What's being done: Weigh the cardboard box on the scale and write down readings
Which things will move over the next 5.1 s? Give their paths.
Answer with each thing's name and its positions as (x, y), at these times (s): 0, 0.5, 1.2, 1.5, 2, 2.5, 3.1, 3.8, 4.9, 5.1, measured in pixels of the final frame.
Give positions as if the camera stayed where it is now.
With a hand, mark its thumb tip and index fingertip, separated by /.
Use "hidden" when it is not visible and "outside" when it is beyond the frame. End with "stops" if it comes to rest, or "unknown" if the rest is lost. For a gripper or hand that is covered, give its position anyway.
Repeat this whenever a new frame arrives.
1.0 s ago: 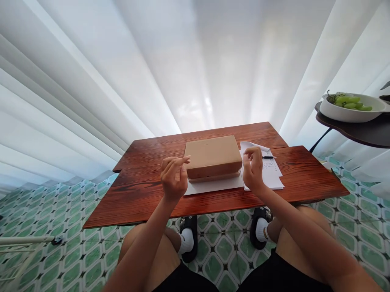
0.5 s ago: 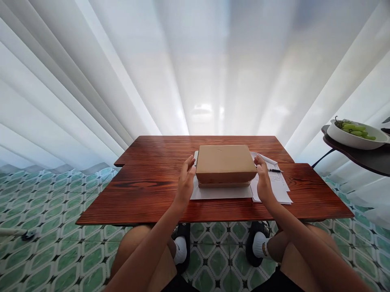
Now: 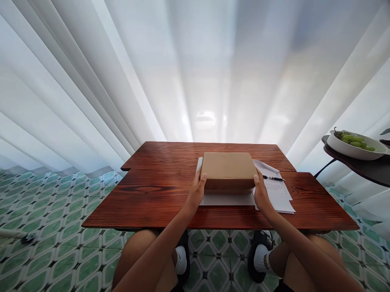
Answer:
brown cardboard box: (229, 171) (229, 171) (219, 168) (203, 165) (178, 164) (165, 169) (164, 172) (164, 174) (160, 172) (160, 172)
left hand: (204, 172)/(203, 165) (204, 173)/(202, 164) (191, 170)/(193, 160) (173, 168)/(176, 158) (146, 166)/(150, 156) (131, 171)/(133, 162) (131, 174)/(133, 166) (134, 182)/(130, 164) (203, 197)/(217, 187) (223, 211)/(234, 204)
right hand: (257, 175)/(255, 165) (256, 175)/(253, 165) (246, 177)/(245, 164) (230, 172)/(231, 159) (201, 164)/(205, 153) (185, 166)/(189, 157) (182, 167)/(186, 158) (182, 171)/(188, 161) (236, 172)/(231, 166) (247, 174)/(241, 170)

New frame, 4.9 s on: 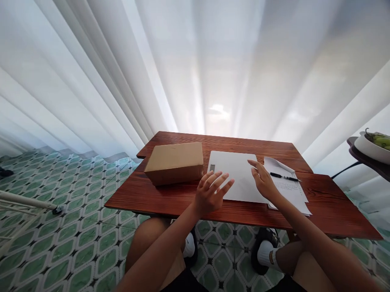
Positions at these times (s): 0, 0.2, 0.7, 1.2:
left hand: (219, 190)/(236, 182) (238, 207)/(251, 201) (278, 232)/(290, 230) (309, 239)/(318, 238)
right hand: (252, 169)/(247, 162) (264, 172)/(257, 167) (285, 168)/(279, 168) (294, 169)/(291, 170)

